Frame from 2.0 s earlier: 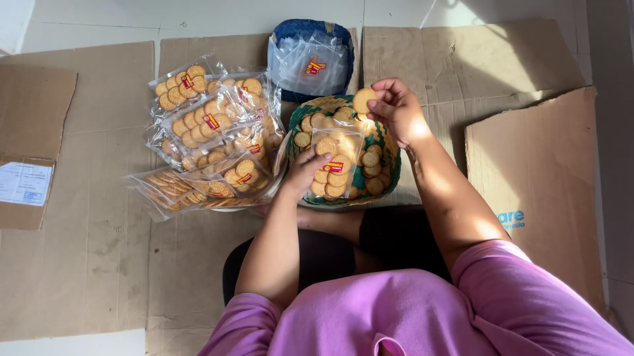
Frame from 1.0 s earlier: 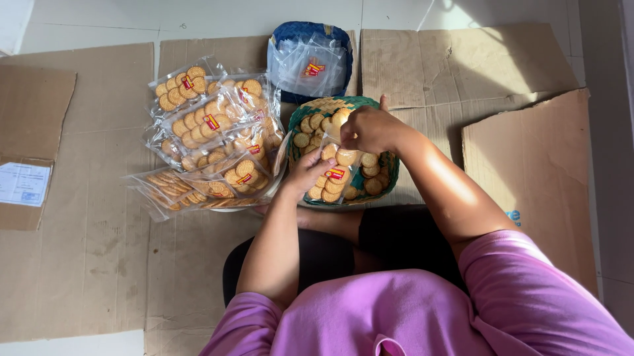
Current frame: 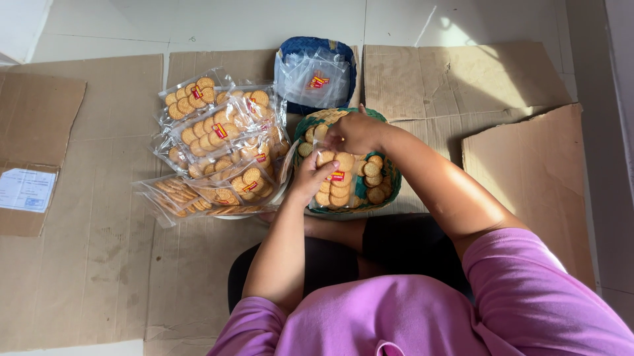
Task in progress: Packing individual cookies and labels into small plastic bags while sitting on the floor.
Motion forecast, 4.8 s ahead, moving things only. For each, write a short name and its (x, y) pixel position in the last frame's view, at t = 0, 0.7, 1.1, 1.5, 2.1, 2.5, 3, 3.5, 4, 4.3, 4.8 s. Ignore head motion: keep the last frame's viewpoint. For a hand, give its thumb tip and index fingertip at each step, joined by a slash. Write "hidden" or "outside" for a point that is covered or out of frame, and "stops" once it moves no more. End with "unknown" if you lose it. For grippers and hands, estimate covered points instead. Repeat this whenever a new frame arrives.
clear labelled bag full of cookies: (336, 176) (338, 180) (340, 182) (339, 177) (346, 176) (346, 181) (356, 184) stops
left hand: (340, 167)/(335, 154) (344, 171)/(344, 157) (343, 175)/(345, 161) (342, 167)/(341, 153) (329, 151)/(333, 151) (330, 152)/(335, 156) (342, 159)/(342, 156) (337, 156)/(340, 155) (335, 159)/(336, 157) (334, 158)/(334, 155) (332, 154)/(333, 152)
right hand: (335, 150)/(333, 150) (359, 161)/(363, 155) (371, 168)/(372, 164) (357, 148)/(357, 134) (360, 148)/(360, 152) (358, 149)/(360, 153) (344, 157)/(348, 155) (351, 146)/(351, 152) (351, 148)/(352, 155) (349, 147)/(351, 152) (353, 141)/(354, 150)

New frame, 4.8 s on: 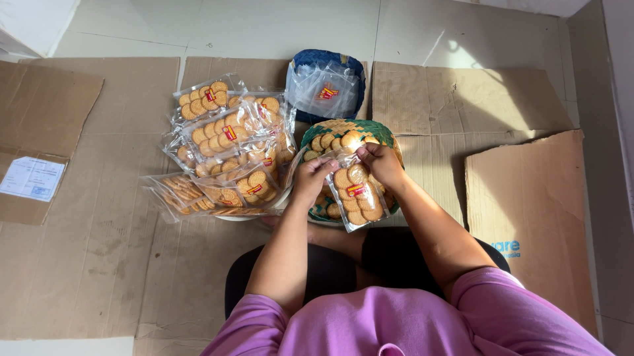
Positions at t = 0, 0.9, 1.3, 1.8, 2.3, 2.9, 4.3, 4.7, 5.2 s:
clear labelled bag full of cookies: (356, 190) (363, 192) (365, 191) (370, 191) (376, 191) (357, 141) (239, 173) stops
left hand: (335, 162)/(336, 161) (346, 167)/(346, 165) (342, 165)/(343, 165) (349, 170)/(349, 167) (349, 172)/(348, 176) (356, 182)/(358, 186) (368, 198)/(370, 188) (363, 197)/(365, 188) (362, 188)/(363, 178)
right hand: (356, 151)/(356, 160) (349, 163)/(359, 163) (367, 150)/(366, 160) (365, 156)/(368, 162) (370, 159)/(374, 162) (344, 121)/(346, 117) (313, 94)/(311, 83) (326, 110)/(325, 96) (332, 107)/(333, 99)

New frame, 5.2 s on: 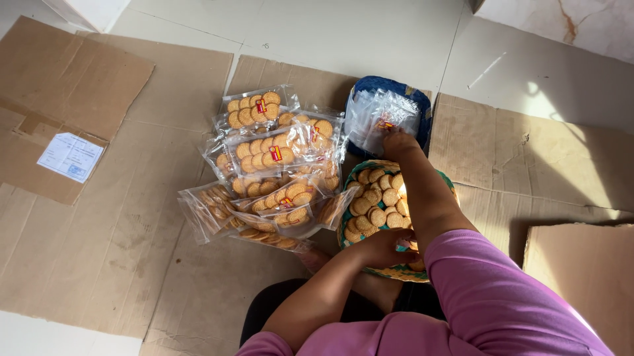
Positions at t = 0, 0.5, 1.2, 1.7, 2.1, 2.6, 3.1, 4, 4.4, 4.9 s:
clear plastic bag with red label: hidden (377, 124) (370, 239) (373, 236) (375, 238) (379, 259) (378, 263) (399, 216) (398, 208) (396, 239)
left hand: (418, 258)/(417, 242) (388, 210)/(403, 221) (350, 206)/(367, 194) (350, 211)/(370, 197) (334, 199)/(383, 194) (352, 215)/(390, 208) (375, 229)/(402, 230) (252, 325)/(255, 298) (292, 330)/(275, 285) (399, 244)/(396, 208)
right hand: (387, 143)/(389, 134) (385, 140)/(387, 143) (390, 300)/(383, 260) outside/(442, 343) (440, 352)/(417, 318) (386, 249)/(394, 215) (391, 245)/(400, 228) (428, 217)/(437, 219) (429, 212)/(436, 215) (422, 258)/(426, 250)

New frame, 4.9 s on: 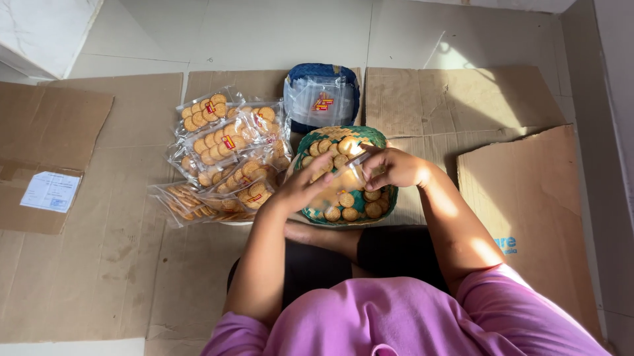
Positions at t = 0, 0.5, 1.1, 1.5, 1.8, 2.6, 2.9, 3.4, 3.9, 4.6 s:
clear plastic bag with red label: (340, 178) (339, 193) (313, 180) (306, 173) (306, 172) (334, 191) (333, 193) (343, 147) (338, 144) (334, 145)
round golden cookie: hidden hidden hidden hidden (342, 181) (371, 138) (340, 188) (327, 160) (319, 159) (313, 159)
left hand: (335, 176)/(334, 152) (326, 174)/(348, 180) (291, 169)/(320, 149) (278, 164)/(311, 140) (277, 161)/(310, 140) (321, 171)/(349, 171) (317, 169)/(346, 172) (334, 176)/(333, 167) (326, 162)/(332, 161) (324, 163)/(326, 161)
right hand: (369, 192)/(371, 184) (358, 173)/(360, 175) (349, 127)/(347, 126) (334, 194)/(330, 180) (344, 195)/(345, 188) (373, 143)/(383, 129) (352, 173)/(350, 153) (372, 135)/(377, 139) (392, 120)/(392, 126) (361, 190)/(363, 187)

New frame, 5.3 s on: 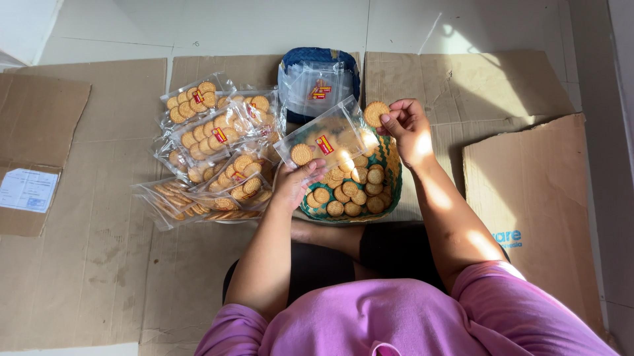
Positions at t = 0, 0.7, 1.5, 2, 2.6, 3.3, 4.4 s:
clear plastic bag with red label: (323, 142) (327, 145) (332, 153) (338, 150) (339, 153) (341, 153) (341, 161)
round golden cookie: (302, 154) (305, 155) (306, 157) (313, 147) (313, 149) (315, 149) (314, 157)
round golden cookie: (376, 115) (359, 135) (336, 156) (335, 155) (335, 160) (336, 157) (327, 171)
right hand: (385, 114)/(393, 106) (365, 129)/(366, 123) (352, 170)/(349, 156) (352, 162)/(348, 152) (349, 164)/(348, 152) (342, 172)/(344, 152) (351, 176)/(344, 165)

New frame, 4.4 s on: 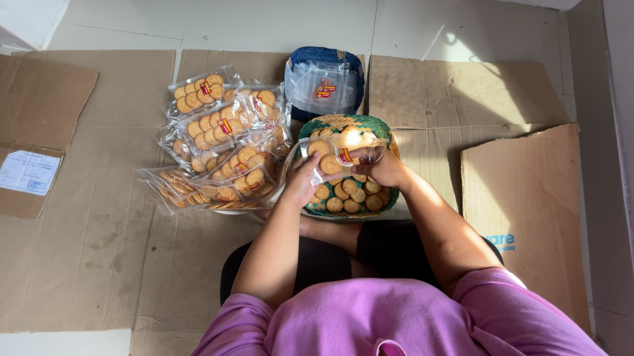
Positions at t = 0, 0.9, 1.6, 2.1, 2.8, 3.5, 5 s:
clear plastic bag with red label: (345, 155) (337, 160) (339, 164) (347, 161) (349, 154) (338, 141) (336, 144)
round golden cookie: (318, 149) (310, 155) (313, 157) (317, 160) (319, 154) (307, 147) (304, 147)
round golden cookie: (331, 164) (320, 169) (322, 175) (325, 177) (325, 171) (315, 164) (314, 164)
left hand: (317, 150)/(319, 155) (324, 157)/(323, 144) (322, 154)/(330, 151) (338, 168)/(327, 153) (329, 161)/(332, 149) (315, 152)/(316, 138) (315, 155)/(313, 138)
right hand: (354, 171)/(347, 159) (363, 170)/(346, 162) (357, 174)/(347, 176) (364, 172)/(370, 173) (382, 168)/(381, 164) (385, 148)/(381, 126) (409, 122)/(416, 111)

